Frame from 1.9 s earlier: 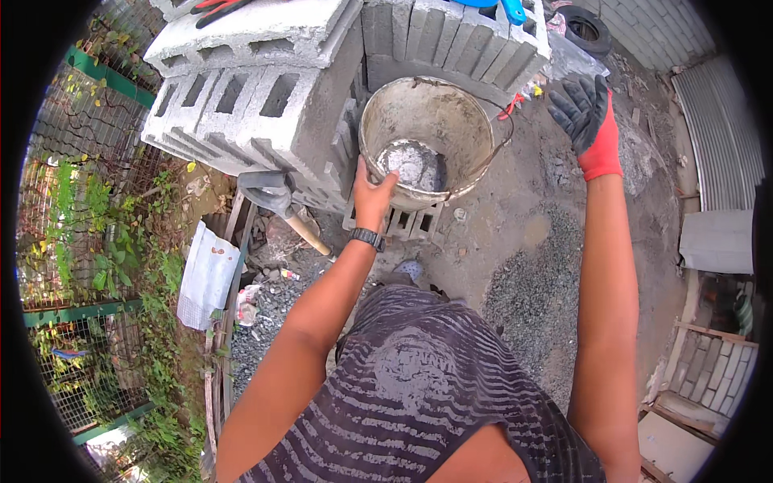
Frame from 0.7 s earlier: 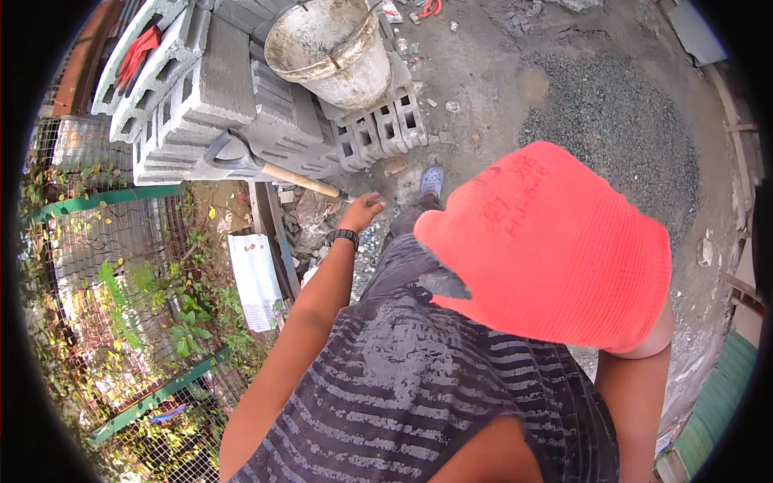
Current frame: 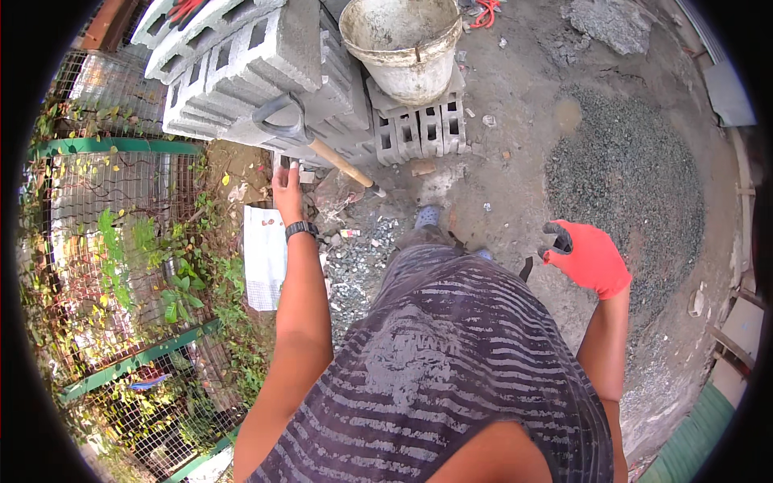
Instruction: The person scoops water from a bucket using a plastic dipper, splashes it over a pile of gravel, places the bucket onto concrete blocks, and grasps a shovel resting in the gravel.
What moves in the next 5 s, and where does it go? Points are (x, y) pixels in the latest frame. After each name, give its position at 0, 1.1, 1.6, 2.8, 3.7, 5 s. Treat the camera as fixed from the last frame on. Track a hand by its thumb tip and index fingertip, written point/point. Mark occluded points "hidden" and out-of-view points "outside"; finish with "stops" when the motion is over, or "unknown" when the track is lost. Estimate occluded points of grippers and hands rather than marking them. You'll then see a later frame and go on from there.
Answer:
wooden-handled shovel: (332, 157) (461, 185) (558, 158) (562, 103) (556, 118) (575, 100)
left hand: (291, 169)/(278, 170) (369, 141)/(370, 98) (223, 3)/outside (230, 37)/(181, 51) (231, 38)/(184, 53) (221, 44)/(184, 56)
right hand: (549, 257)/(552, 230) (515, 167)/(534, 160) (613, 156)/(625, 156) (581, 71)/(592, 73) (590, 113)/(595, 113) (613, 65)/(625, 68)

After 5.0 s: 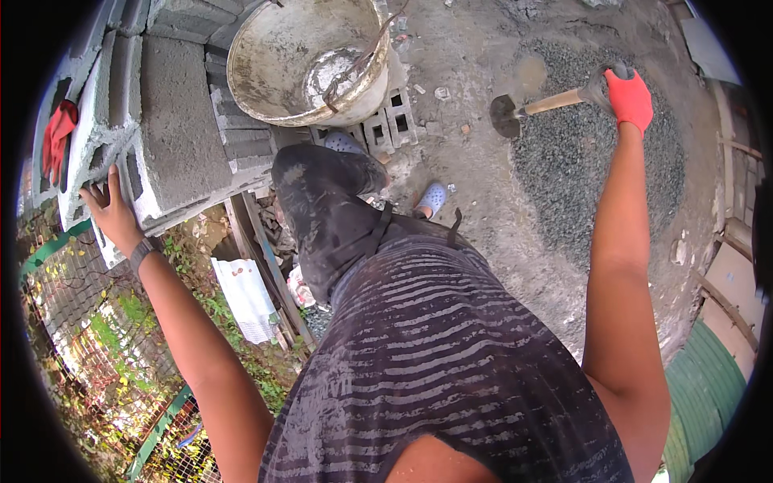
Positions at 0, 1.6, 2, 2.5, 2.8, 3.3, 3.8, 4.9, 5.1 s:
left hand: (114, 167)/(88, 186) (112, 169)/(87, 185) (111, 170)/(87, 185) (113, 168)/(96, 176) (107, 177)/(93, 183) (117, 169)/(107, 176) (121, 176)/(109, 176) (130, 162)/(118, 157) (131, 161)/(118, 156)
right hand: (609, 71)/(623, 73) (616, 84)/(630, 85) (605, 81)/(619, 77) (609, 75)/(624, 82) (621, 81)/(636, 94) (627, 89)/(644, 99) (628, 86)/(642, 93) stops

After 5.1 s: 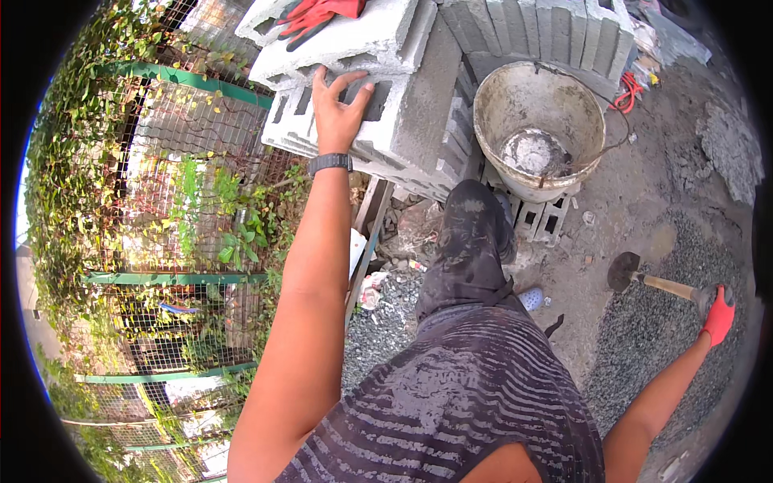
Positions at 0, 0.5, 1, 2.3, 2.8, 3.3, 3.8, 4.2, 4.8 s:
left hand: (370, 89)/(362, 74) (369, 88)/(352, 70) (373, 88)/(357, 65) (383, 89)/(349, 60) (385, 90)/(361, 60) (385, 88)/(359, 62) (378, 88)/(362, 67) (381, 88)/(357, 67) (356, 80)/(325, 73)

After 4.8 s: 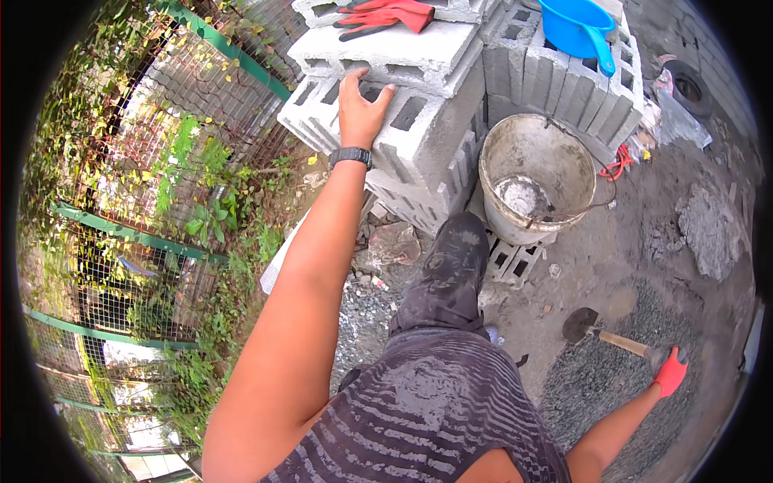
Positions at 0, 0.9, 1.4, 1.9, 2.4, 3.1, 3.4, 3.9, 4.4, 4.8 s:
wooden-handled shovel: (622, 342) (635, 350) (638, 361) (629, 356) (620, 343) stops
left hand: (393, 88)/(366, 72) (361, 74)/(348, 66) (371, 67)/(358, 65) (361, 68)/(351, 63) (365, 66)/(358, 68) (361, 78)/(359, 76) (358, 85)/(354, 80) (361, 84)/(350, 73) (362, 87)/(345, 65) (361, 83)/(346, 62)
right hand: (677, 346)/(681, 352) (668, 349)/(671, 362) (666, 358)/(669, 371) (665, 358)/(670, 370) (670, 357)/(674, 367) (674, 361)/(679, 371) stops

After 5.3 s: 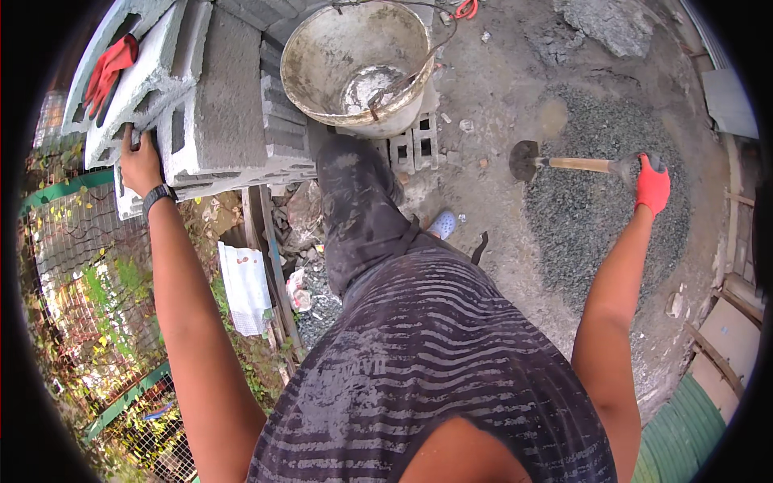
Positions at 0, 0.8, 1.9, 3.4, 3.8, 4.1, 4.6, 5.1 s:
wooden-handled shovel: (577, 164) (576, 164) (575, 165) (541, 171) (536, 177) (536, 161) (529, 141) (537, 156)
right hand: (643, 154)/(656, 162) (643, 152)/(656, 161) (642, 156)/(655, 164) (594, 174)/(617, 184) (579, 189)/(599, 197) (588, 161)/(606, 170) (578, 122)/(599, 126) (596, 152)/(615, 156)

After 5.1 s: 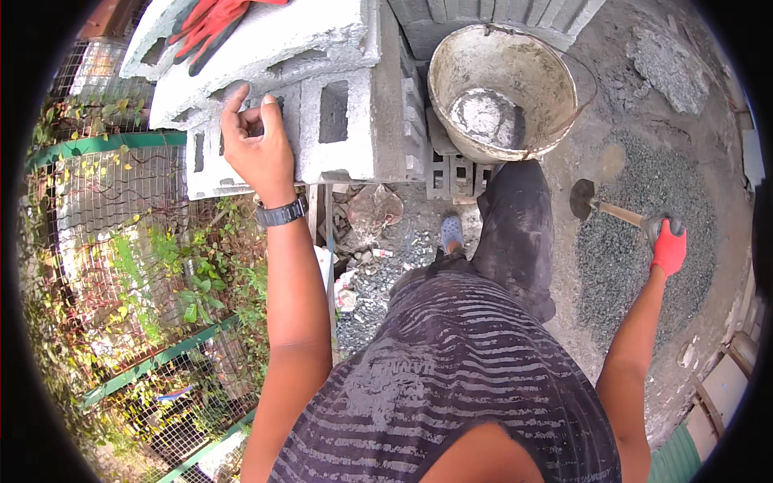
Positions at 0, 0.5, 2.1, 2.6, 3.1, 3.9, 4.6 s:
wooden-handled shovel: (620, 213) (620, 229) (637, 230) (635, 233) stops
left hand: (271, 98)/(251, 88) (283, 96)/(279, 95) (278, 97)/(270, 91) (281, 94)/(275, 94) stops
right hand: (667, 221)/(678, 225) (667, 249)/(675, 255) (665, 241)/(672, 250) stops

